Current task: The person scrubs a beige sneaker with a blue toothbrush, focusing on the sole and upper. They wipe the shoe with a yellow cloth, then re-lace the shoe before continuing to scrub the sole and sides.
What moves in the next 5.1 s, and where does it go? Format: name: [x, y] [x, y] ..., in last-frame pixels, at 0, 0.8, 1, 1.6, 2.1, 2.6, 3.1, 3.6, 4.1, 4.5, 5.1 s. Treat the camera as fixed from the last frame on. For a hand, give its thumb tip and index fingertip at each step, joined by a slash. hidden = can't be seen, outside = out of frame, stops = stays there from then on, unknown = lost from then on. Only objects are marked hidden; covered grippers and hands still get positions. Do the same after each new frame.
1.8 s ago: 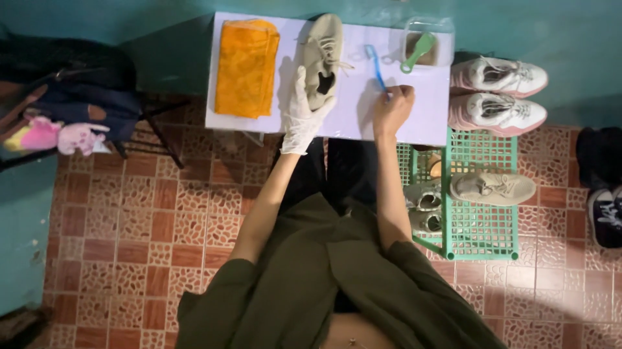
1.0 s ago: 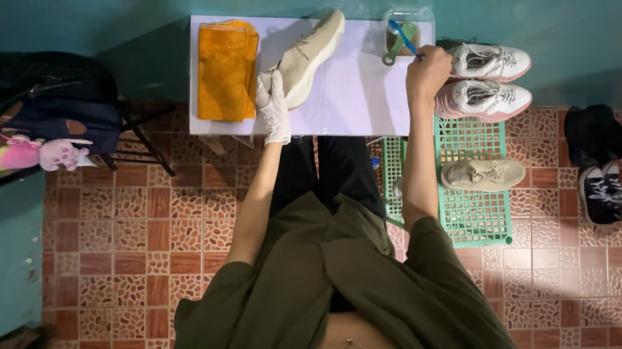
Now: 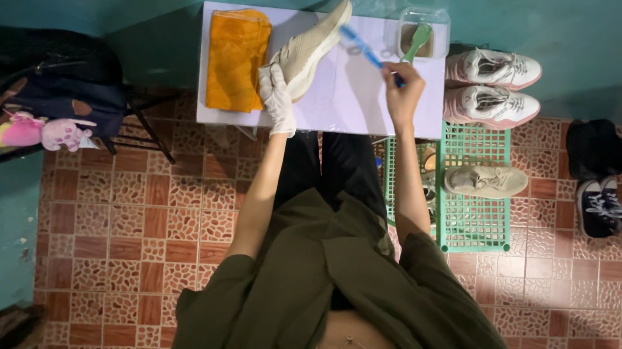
blue toothbrush: [369, 54] [343, 56] [324, 77] [334, 59] [343, 40] [355, 32] [355, 32] [353, 38] [351, 42] [356, 36] [336, 60]
left hand: [273, 66]/[274, 66] [272, 63]/[273, 61] [273, 62]/[269, 59] [305, 70]/[277, 50] [304, 76]/[278, 55] [305, 76]/[280, 55] [312, 78]/[281, 54] stops
right hand: [386, 70]/[384, 65] [360, 72]/[356, 63] [342, 83]/[334, 78] [356, 72]/[347, 58] [364, 69]/[357, 64] [371, 57]/[362, 52] [371, 52]/[364, 48] [371, 56]/[362, 51] [369, 62]/[362, 58] [370, 61]/[362, 57] [358, 75]/[350, 72]

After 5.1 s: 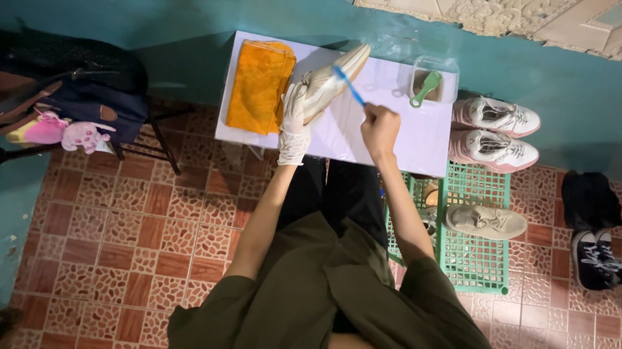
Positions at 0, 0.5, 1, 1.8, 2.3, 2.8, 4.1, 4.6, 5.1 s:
blue toothbrush: [354, 92] [352, 92] [360, 85] [377, 68] [376, 73] [367, 87] [330, 123] [330, 128] [332, 119]
left hand: [328, 107]/[305, 84] [329, 107]/[304, 85] [326, 107]/[303, 85] [334, 103]/[305, 82] [333, 113]/[310, 87] [330, 115]/[311, 90] [308, 107]/[292, 90] [321, 114]/[296, 90] [321, 114]/[297, 91]
right hand: [373, 108]/[366, 104] [373, 111]/[365, 107] [373, 106]/[368, 103] [382, 92]/[378, 88] [382, 98]/[377, 94] [376, 111]/[372, 107] [351, 133]/[346, 132] stops

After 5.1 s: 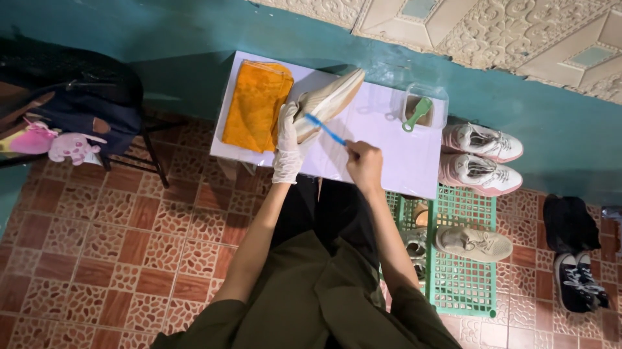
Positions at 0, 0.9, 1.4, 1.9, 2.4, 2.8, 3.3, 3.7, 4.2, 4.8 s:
beige sneaker: [328, 101] [329, 100] [332, 96] [333, 96] [332, 96] [331, 96] [330, 98] [333, 91] [336, 89] [335, 94]
blue toothbrush: [329, 133] [326, 136] [331, 125] [341, 119] [332, 127] [329, 128] [330, 128] [334, 126] [338, 126] [337, 131]
left hand: [318, 128]/[296, 106] [295, 118]/[298, 106] [310, 120]/[299, 103] [318, 126]/[301, 103] [319, 124]/[301, 102] [321, 126]/[301, 102] [319, 119]/[301, 97] [319, 113]/[303, 92] [325, 115]/[305, 92] [323, 117]/[305, 96]
right hand: [350, 147]/[344, 145] [353, 147]/[343, 141] [361, 136]/[348, 131] [368, 134]/[356, 128] [351, 142]/[347, 136] [348, 141]/[344, 136] [349, 141]/[343, 134] [354, 139]/[346, 131] [358, 140]/[351, 134] [356, 142]/[350, 138]

